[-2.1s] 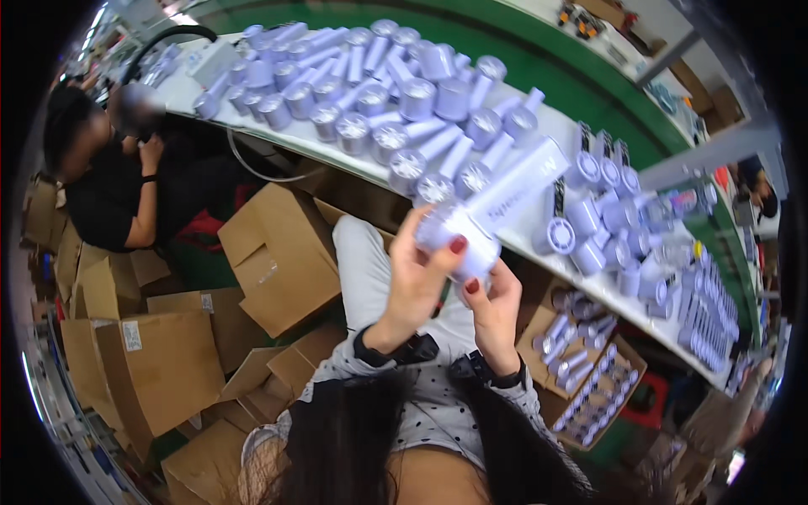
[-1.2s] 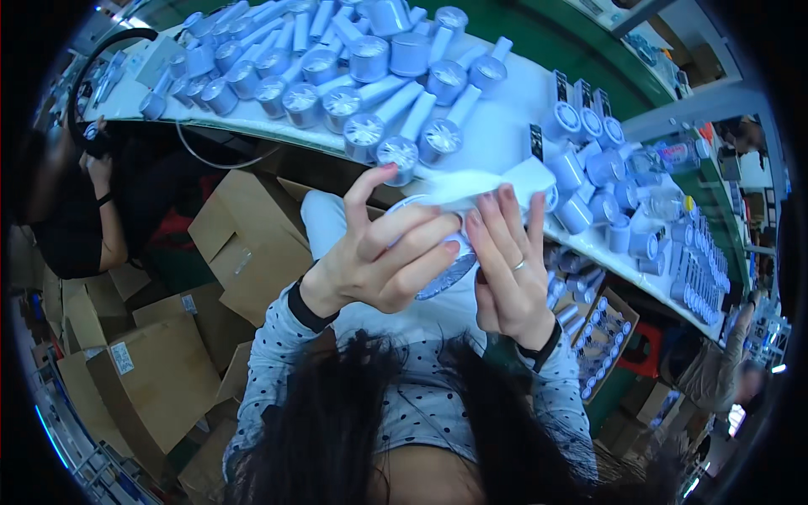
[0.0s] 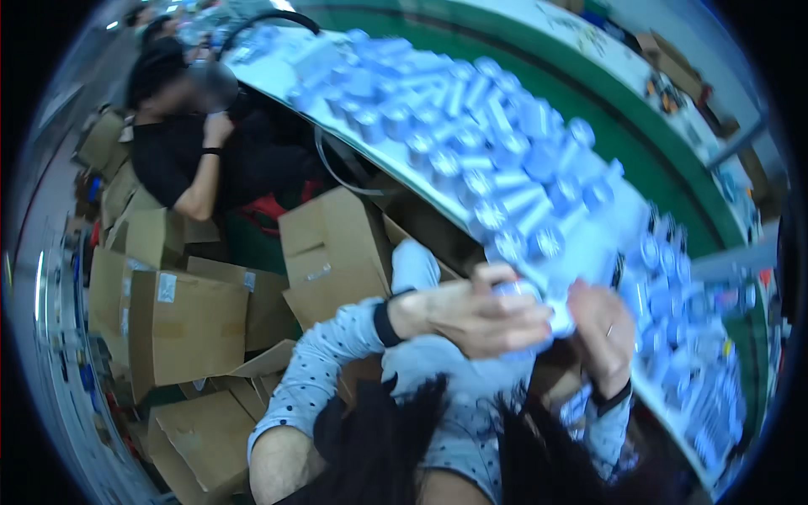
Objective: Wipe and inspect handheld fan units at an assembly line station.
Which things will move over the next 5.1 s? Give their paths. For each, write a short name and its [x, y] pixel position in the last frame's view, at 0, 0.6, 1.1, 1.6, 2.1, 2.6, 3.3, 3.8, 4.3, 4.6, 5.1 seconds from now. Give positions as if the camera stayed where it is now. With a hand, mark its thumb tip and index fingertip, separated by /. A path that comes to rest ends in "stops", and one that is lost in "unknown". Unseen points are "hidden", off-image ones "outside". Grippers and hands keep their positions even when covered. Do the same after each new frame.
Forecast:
lavender handheld fan: [549, 316] [539, 336] [543, 305] [537, 294] [532, 313] [520, 321] [474, 270] [273, 123] [297, 104] [301, 101] hidden
white wiping cloth: [603, 285] [609, 289] [555, 346] [585, 335] [549, 316] [545, 323] [537, 326] [520, 306] [529, 307] [538, 306] [554, 306]
left hand: [518, 329]/[538, 325] [527, 362]/[515, 360] [535, 344]/[521, 253] [523, 273]/[518, 261] [530, 341]/[520, 275] [508, 354]/[513, 280] [474, 302]/[442, 242] [278, 123]/[255, 130] [305, 102]/[283, 106] [312, 98]/[282, 103] [299, 113]/[280, 107]
right hand: [576, 316]/[576, 303] [612, 327]/[619, 315] [578, 328]/[570, 312] [625, 335]/[617, 302] [546, 331]/[556, 298] [540, 340]/[557, 317] [552, 318]/[545, 317] [519, 296]/[518, 305] [527, 277]/[521, 277] [498, 203]/[489, 204] [570, 284]/[548, 277]

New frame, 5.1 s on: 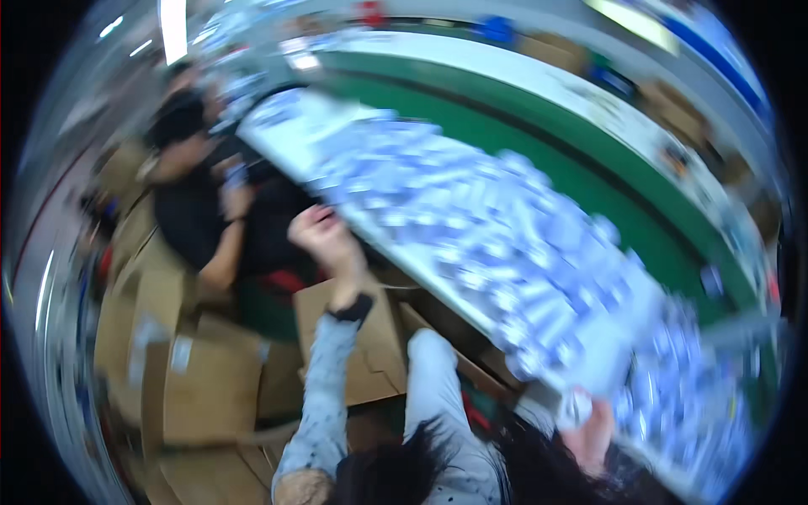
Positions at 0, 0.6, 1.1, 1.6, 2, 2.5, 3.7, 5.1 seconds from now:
lavender handheld fan: [711, 279] [697, 245] [686, 265] [668, 302] [576, 408] [557, 417] [545, 437] [541, 445]
white wiping cloth: [574, 408] [702, 263] [695, 309] [672, 381] [575, 462] [631, 462] [588, 424] [598, 426]
left hand: [336, 217]/[316, 209] [444, 307]/[424, 287] [448, 321]/[431, 301] [497, 379]/[491, 351] [563, 437]/[565, 407] [562, 456]/[564, 427] [541, 473]/[551, 447] [532, 460]/[540, 475]
right hand: [590, 387]/[571, 382] [704, 227]/[702, 244] [697, 250]/[695, 260] [705, 341]/[672, 353] [565, 466]/[589, 424] [650, 438]/[647, 421] [597, 439]/[601, 424] [614, 423]/[615, 413]

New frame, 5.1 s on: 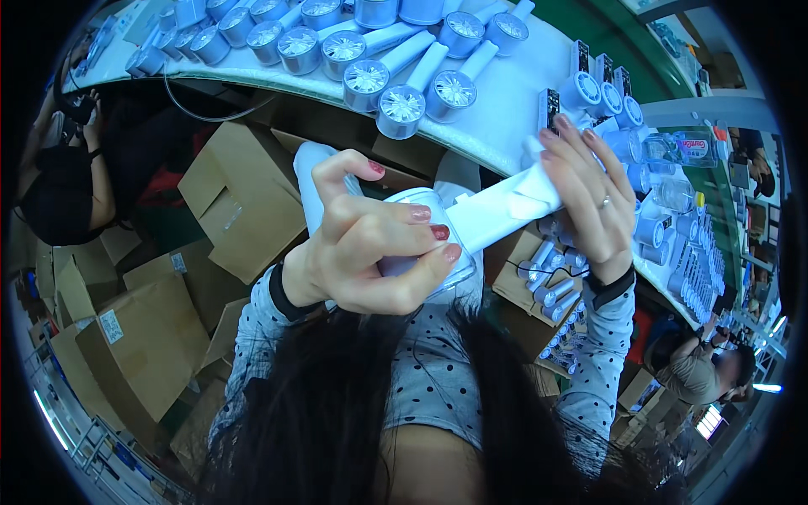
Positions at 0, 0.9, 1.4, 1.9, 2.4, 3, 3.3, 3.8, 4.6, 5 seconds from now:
lavender handheld fan: [465, 227] [469, 195] [443, 188] [284, 150] [226, 140] [208, 92] [129, 133] [125, 73] [146, 50] hidden
lavender handheld fan: [548, 120] [548, 120] [548, 120] [548, 120] [548, 120] [548, 120] [548, 120] [548, 120] [548, 120] [550, 153]
white wiping cloth: [533, 181] [481, 223] [501, 199] [515, 182] [506, 195] [520, 212] [518, 202] [517, 189] [587, 180] [538, 197]
left hand: [436, 242]/[450, 265] [418, 174]/[433, 163] [441, 189]/[413, 166] [265, 157]/[278, 148] [218, 152]/[219, 152] [199, 108]/[185, 108] [124, 140]/[117, 159] [127, 74]/[111, 80] [162, 47]/[166, 41] [174, 100]/[165, 91]
right hand: [558, 177]/[555, 156] [496, 207]/[483, 177] [503, 201]/[479, 161] [521, 175]/[505, 159] [535, 164]/[516, 188] [527, 176]/[525, 196] [522, 165]/[520, 185] [526, 155]/[520, 171] [607, 155]/[588, 169] [528, 171]/[565, 189]

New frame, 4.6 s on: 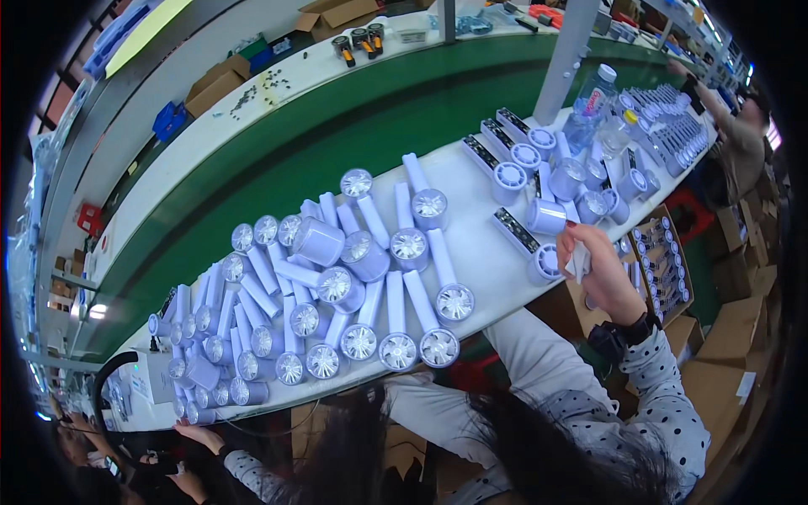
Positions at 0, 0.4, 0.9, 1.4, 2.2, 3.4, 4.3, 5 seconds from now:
lavender handheld fan: [534, 252] [530, 246] [497, 303] [526, 348] [503, 356] [555, 360] [557, 373] [540, 344]
white wiping cloth: [578, 260] [562, 299] [543, 337] [595, 288] [563, 299] [578, 321] [591, 268] [525, 324]
left hand: [194, 399]/[190, 390] [280, 462]/[258, 454] [535, 343]/[501, 331] [538, 387]/[505, 348] [492, 391]/[480, 361] [558, 383]/[581, 392] [565, 401]/[582, 417] [550, 366]/[527, 361]
right hand: [572, 227]/[572, 252] [535, 279]/[564, 255] [537, 297]/[520, 314] [594, 262]/[564, 279] [568, 292]/[546, 286] [585, 310]/[577, 300] [602, 244]/[596, 239] [566, 326]/[533, 332]

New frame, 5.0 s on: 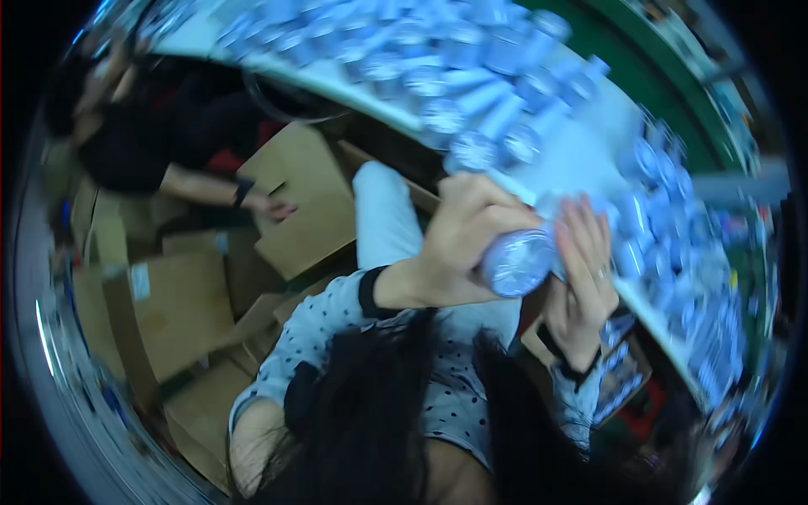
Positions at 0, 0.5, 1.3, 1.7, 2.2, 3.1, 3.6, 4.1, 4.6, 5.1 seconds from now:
lavender handheld fan: [537, 250] [542, 260] [525, 249] [526, 258] [485, 184] [559, 259] [565, 196] [598, 115] [581, 118] [591, 127]
white wiping cloth: [555, 212] [563, 252] [557, 259] [555, 263] [597, 250] [593, 281] [584, 277] [598, 290] hidden hidden
left hand: [529, 269]/[536, 222] [528, 289]/[536, 240] [508, 284]/[527, 224] [504, 294]/[525, 228] [420, 165]/[436, 124] [529, 284]/[532, 297] [573, 229]/[556, 182] [617, 138]/[585, 100] [582, 144]/[551, 109] [578, 195]/[574, 164]
right hand: [570, 265]/[558, 220] [565, 260]/[568, 236] [520, 269]/[533, 225] [541, 283]/[562, 242] [608, 246]/[593, 236] [604, 285]/[600, 254] [602, 283]/[585, 269] [605, 293]/[597, 288] [620, 179]/[635, 191] [621, 137]/[633, 154]

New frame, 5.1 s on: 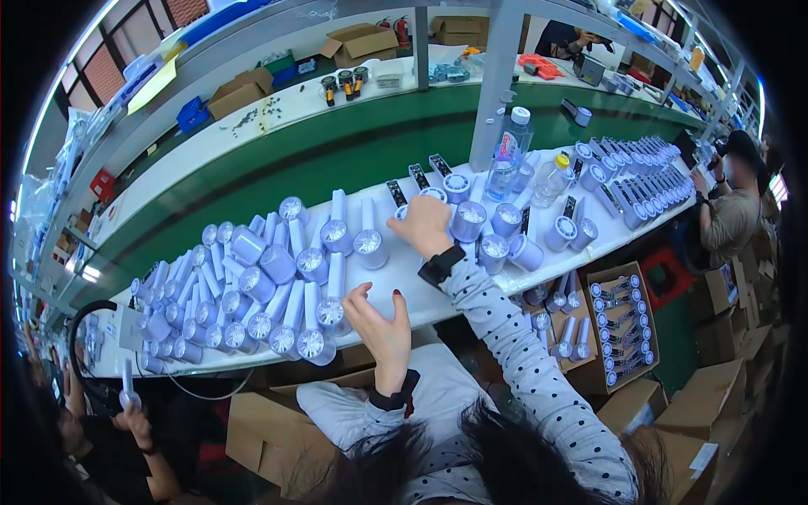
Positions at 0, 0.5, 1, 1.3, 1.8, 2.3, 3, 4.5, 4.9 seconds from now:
lavender handheld fan: [403, 207] [417, 245] [387, 345] [384, 355] [377, 350] [378, 361] [382, 375] [399, 393] [359, 364]
white wiping cloth: hidden hidden [474, 320] [492, 317] [514, 313] [395, 347] [397, 363] [438, 323] [474, 320]
left hand: [395, 297]/[370, 287] [425, 328]/[390, 296] [346, 364]/[373, 336] [346, 368]/[365, 339] [393, 373]/[384, 375] [402, 376]/[380, 365] [412, 389]/[385, 371] [407, 406]/[401, 412] [354, 382]/[349, 359]
right hand: [393, 221]/[413, 218] [450, 266]/[434, 290] [482, 285]/[458, 295] [475, 299]/[473, 313] [511, 311]/[514, 298] [436, 365]/[398, 343] [423, 372]/[408, 366] [468, 326]/[444, 315] [479, 309]/[469, 300]

